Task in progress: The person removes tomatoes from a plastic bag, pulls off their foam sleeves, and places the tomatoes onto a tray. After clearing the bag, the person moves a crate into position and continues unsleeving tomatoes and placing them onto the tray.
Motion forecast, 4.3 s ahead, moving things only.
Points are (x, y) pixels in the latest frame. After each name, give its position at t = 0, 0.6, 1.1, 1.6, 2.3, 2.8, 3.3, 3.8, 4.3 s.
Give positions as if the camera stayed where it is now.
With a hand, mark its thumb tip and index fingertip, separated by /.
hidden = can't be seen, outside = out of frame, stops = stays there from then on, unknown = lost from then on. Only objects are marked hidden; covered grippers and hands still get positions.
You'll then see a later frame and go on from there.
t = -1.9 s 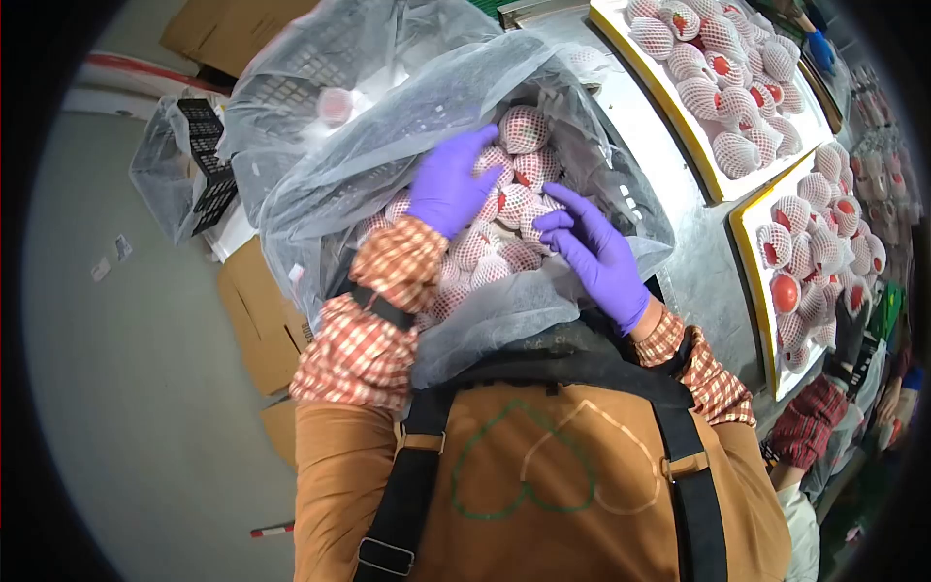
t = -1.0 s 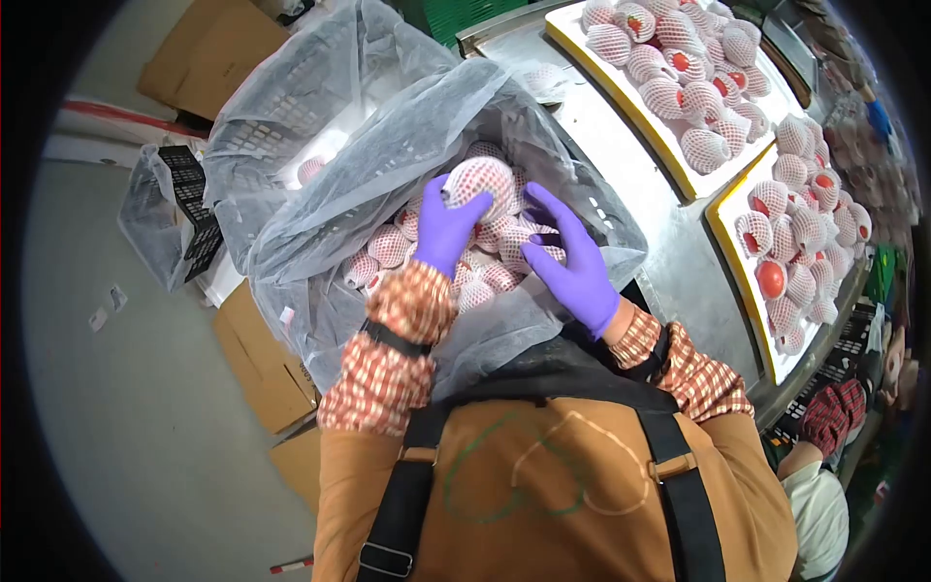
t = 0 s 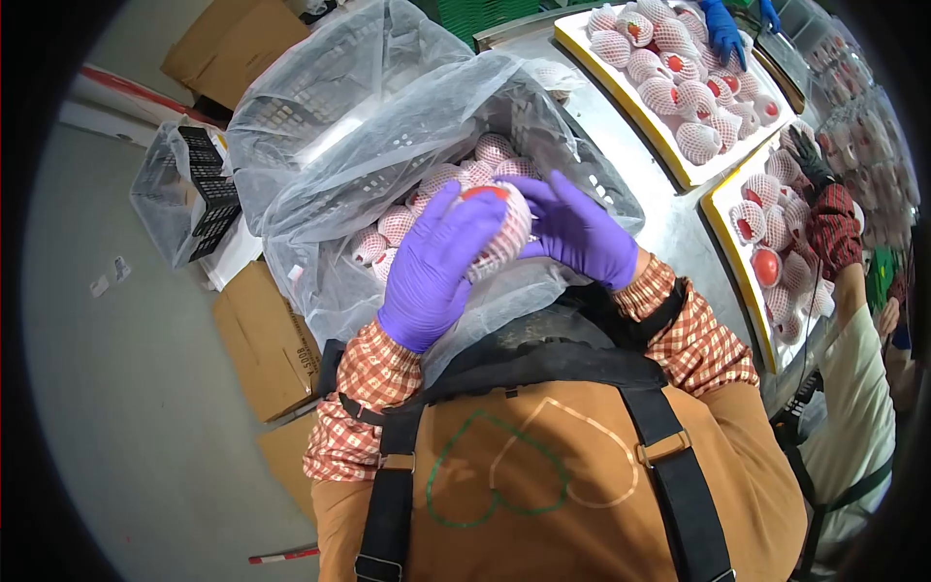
red tomato: (492, 226) (461, 229) (431, 238) (475, 230) (548, 222) (584, 189) (730, 85) hidden hidden
white foam net sleeve: (499, 233) (469, 203) (520, 219) (567, 169) (517, 257) (545, 163) (725, 78) hidden hidden
red tomato: (550, 79) (550, 79) (550, 79) (550, 79) (550, 79) (550, 79) (550, 79) (553, 78) (627, 97)
white foam net sleeve: (550, 79) (550, 79) (550, 79) (550, 79) (550, 79) (550, 79) (550, 79) (553, 78) (631, 96)
left hand: (476, 260)/(491, 203) (497, 246)/(425, 192) (377, 225)/(438, 202) (496, 251)/(457, 199) (460, 217)/(445, 183) (511, 185)/(502, 128) (553, 189)/(553, 159) (543, 209)/(544, 185) (547, 188)/(541, 148)
right hand: (546, 185)/(497, 185) (507, 226)/(482, 186) (572, 200)/(528, 189) (590, 179)/(579, 150) (593, 202)/(534, 199) (582, 220)/(576, 156) (718, 83)/(734, 69) (561, 95)/(564, 58) (643, 84)/(612, 93)

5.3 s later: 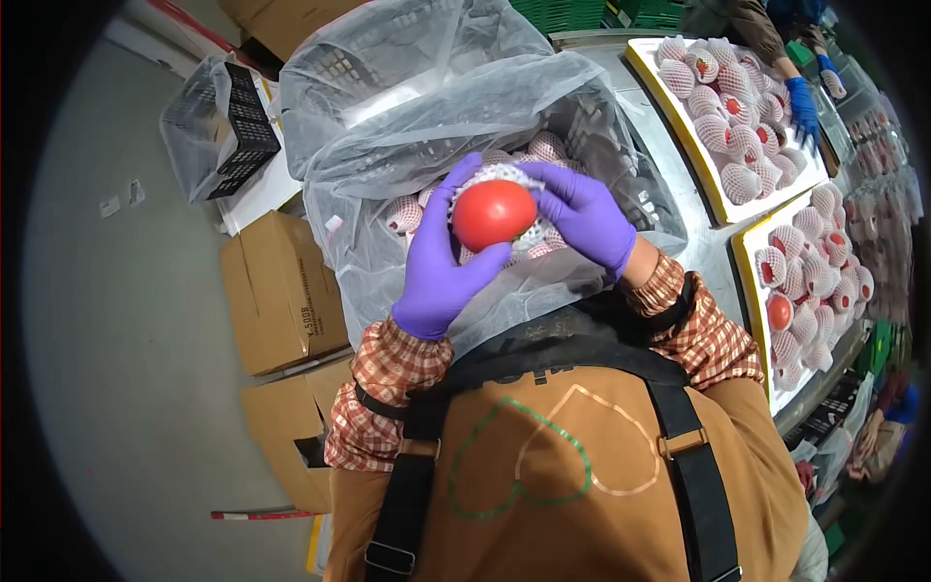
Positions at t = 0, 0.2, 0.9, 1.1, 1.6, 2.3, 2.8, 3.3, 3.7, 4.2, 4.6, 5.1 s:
red tomato: (493, 214) (457, 208) (507, 214) (529, 220) (556, 207) (533, 262) (529, 229) (429, 58) hidden hidden hidden hidden
white foam net sleeve: (503, 178) (525, 230) (632, 175) (584, 174) (539, 164) (512, 213) (525, 222) (429, 58) hidden hidden hidden hidden
red tomato: hidden hidden hidden hidden hidden hidden hidden hidden hidden hidden (519, 168) (524, 215)
white foam net sleeve: hidden hidden hidden hidden hidden hidden hidden hidden hidden hidden (519, 168) (520, 203)
left hand: (517, 250)/(472, 160) (413, 199)/(463, 172) (447, 192)/(537, 208) (466, 194)/(550, 221) (469, 236)/(503, 245) (512, 232)/(539, 219) (519, 280)/(548, 262) (441, 72)/(396, 5) (516, 182)/(516, 150) (496, 176)/(500, 155) (524, 192)/(507, 142) (554, 248)/(498, 183)
right hand: (530, 192)/(515, 168) (560, 220)/(541, 209) (643, 193)/(625, 147) (579, 220)/(570, 167) (577, 180)/(542, 169) (574, 251)/(534, 212) (561, 225)/(537, 190) (601, 137)/(583, 112) (611, 174)/(591, 176) (605, 176)/(585, 179) (602, 175)/(583, 169) (539, 192)/(526, 174)

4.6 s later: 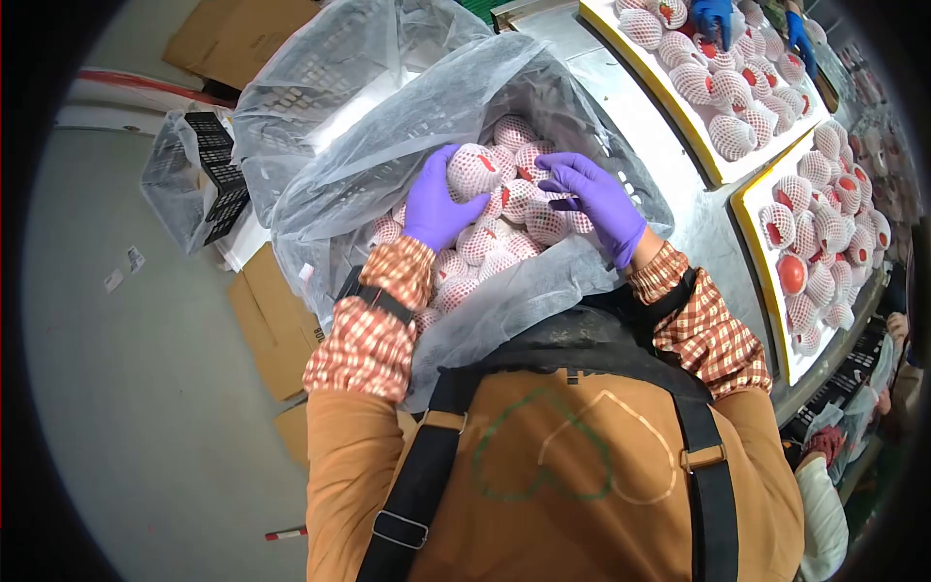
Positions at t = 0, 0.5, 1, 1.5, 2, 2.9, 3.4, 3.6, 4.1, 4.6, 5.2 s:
red tomato: (474, 172) (472, 236) (410, 256) (458, 256) (529, 226) (671, 122) (771, 95) hidden hidden hidden hidden
white foam net sleeve: (474, 172) (464, 225) (491, 246) (548, 186) (546, 178) (664, 129) (771, 92) hidden hidden hidden hidden
red tomato: hidden hidden hidden hidden hidden hidden (588, 208) (588, 208) (574, 184) (492, 210) (459, 264)
white foam net sleeve: hidden hidden hidden hidden hidden hidden (588, 208) (588, 208) (574, 184) (488, 207) (521, 231)
left hand: (484, 196)/(456, 147) (505, 270)/(439, 206) (351, 252)/(421, 208) (448, 274)/(448, 223) (514, 281)/(452, 194) (620, 188)/(636, 117) (510, 212)/(501, 188) (566, 205)/(558, 169) (578, 182)/(571, 178) (504, 245)/(467, 192) (439, 302)/(459, 236)
right hand: (558, 166)/(540, 161) (482, 210)/(469, 189) (548, 209)/(512, 216) (576, 215)/(548, 160) (550, 260)/(538, 173) (662, 159)/(677, 87) (764, 90)/(772, 83) (725, 104)/(727, 72) (667, 206)/(659, 170) (499, 202)/(489, 165) (523, 217)/(514, 207)

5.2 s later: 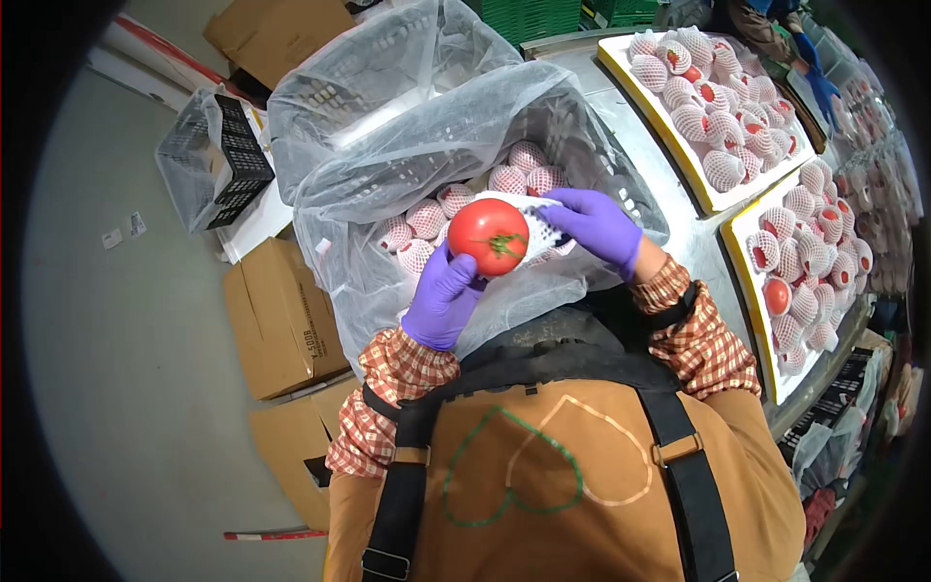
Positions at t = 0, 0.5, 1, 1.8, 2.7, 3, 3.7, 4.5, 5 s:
red tomato: (487, 237) (473, 242) (485, 238) (539, 233) (355, 93) (419, 101) stops
white foam net sleeve: (538, 226) (553, 230) (550, 183) (503, 211) (355, 93) (419, 101) stops
red tomato: hidden hidden hidden hidden (492, 256) (507, 269) (504, 199) (520, 228) (481, 197)
white foam net sleeve: hidden hidden hidden hidden (492, 256) (507, 269) (504, 199) (533, 185) (559, 190)
left hand: (471, 261)/(486, 218) (413, 219)/(495, 214) (427, 223)/(510, 239) (493, 231)/(507, 211) (411, 106)/(327, 67) (504, 276)/(526, 251) (512, 232)/(498, 168) (515, 253)/(507, 192) (431, 201)/(504, 184)
right hand: (543, 210)/(533, 206) (600, 192)/(557, 188) (555, 231)/(549, 181) (552, 227)/(513, 193) (558, 179)/(546, 161) (576, 208)/(570, 180) (551, 212)/(548, 177) (555, 179)/(547, 165) (612, 177)/(574, 157)

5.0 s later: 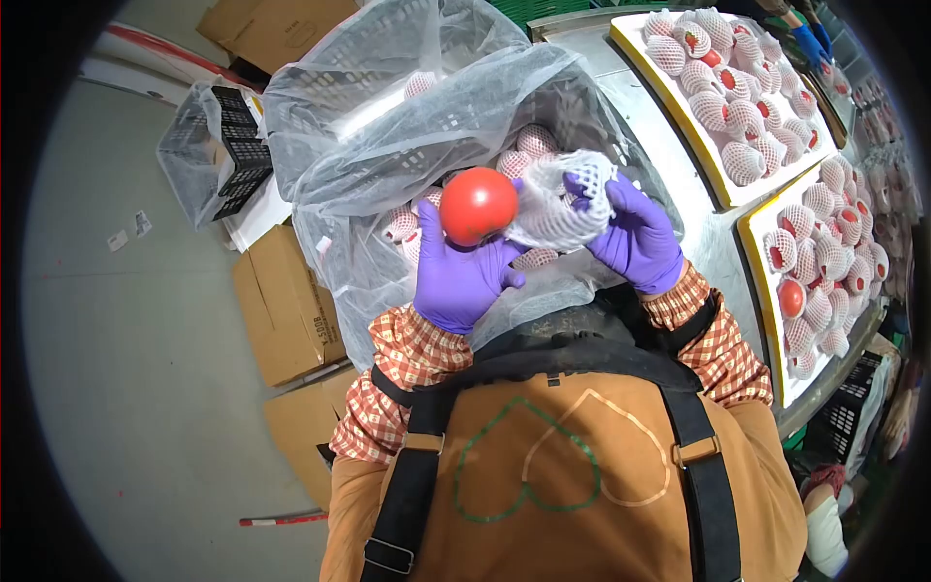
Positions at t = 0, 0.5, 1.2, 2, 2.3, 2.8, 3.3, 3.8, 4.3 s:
red tomato: (477, 205) (523, 209) (639, 236) (782, 124) hidden hidden hidden hidden hidden
white foam net sleeve: (563, 199) (576, 188) (588, 225) (782, 124) hidden hidden hidden hidden hidden
red tomato: (560, 226) (560, 226) (560, 226) (560, 226) (560, 226) (571, 226) (554, 217) (490, 230) (497, 220)
white foam net sleeve: (560, 226) (560, 226) (560, 226) (560, 226) (560, 226) (571, 226) (554, 217) (548, 216) (594, 210)
left hand: (426, 207)/(505, 185) (525, 247)/(498, 164) (570, 233)/(578, 185) (477, 261)/(473, 227) (513, 262)/(525, 226) (568, 246)/(572, 209) (528, 204)/(541, 187) (470, 233)/(496, 199) (449, 198)/(513, 193)
right hand: (624, 180)/(582, 156) (564, 235)/(560, 174) (674, 248)/(614, 207) (778, 112)/(786, 109) (688, 125)/(685, 90) (612, 219)/(597, 186) (551, 239)/(558, 173) (572, 193)/(567, 183) (626, 198)/(591, 166)

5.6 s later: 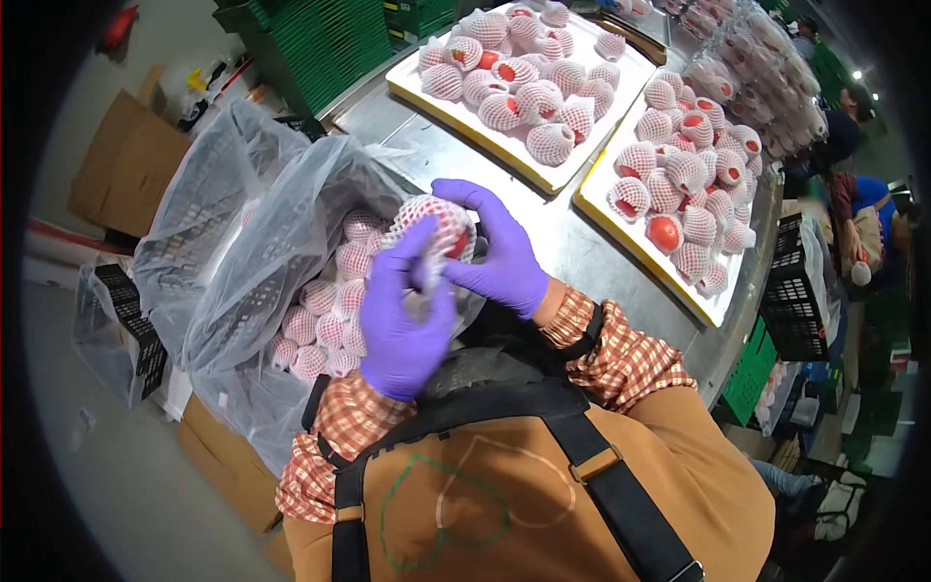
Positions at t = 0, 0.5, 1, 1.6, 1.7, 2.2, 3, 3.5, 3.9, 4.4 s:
red tomato: (435, 233) (572, 76) hidden hidden hidden hidden hidden hidden hidden hidden
white foam net sleeve: (429, 237) (569, 75) hidden hidden hidden hidden hidden hidden hidden hidden
red tomato: (436, 284) (436, 284) (437, 286) (347, 288) (328, 308) (316, 365) (332, 363) (361, 321) (428, 293) (490, 146)
white foam net sleeve: (436, 284) (436, 284) (437, 286) (346, 284) (326, 304) (301, 344) (350, 317) (360, 273) (400, 267) (490, 152)
left hand: (432, 282)/(416, 218) (357, 307)/(346, 285) (427, 262)/(422, 253) (354, 285)/(341, 263) (332, 301)/(325, 282) (342, 378)/(291, 316) (304, 348)/(335, 325) (350, 342)/(355, 305) (390, 285)/(409, 257) (491, 226)/(463, 159)
right hand: (435, 274)/(443, 191) (566, 68)/(579, 49) (422, 273)/(398, 243) (353, 310)/(353, 252) (335, 311)/(332, 263) (343, 311)/(309, 287) (385, 298)/(355, 271) (383, 349)/(372, 264) (461, 288)/(407, 256) (486, 180)/(500, 114)

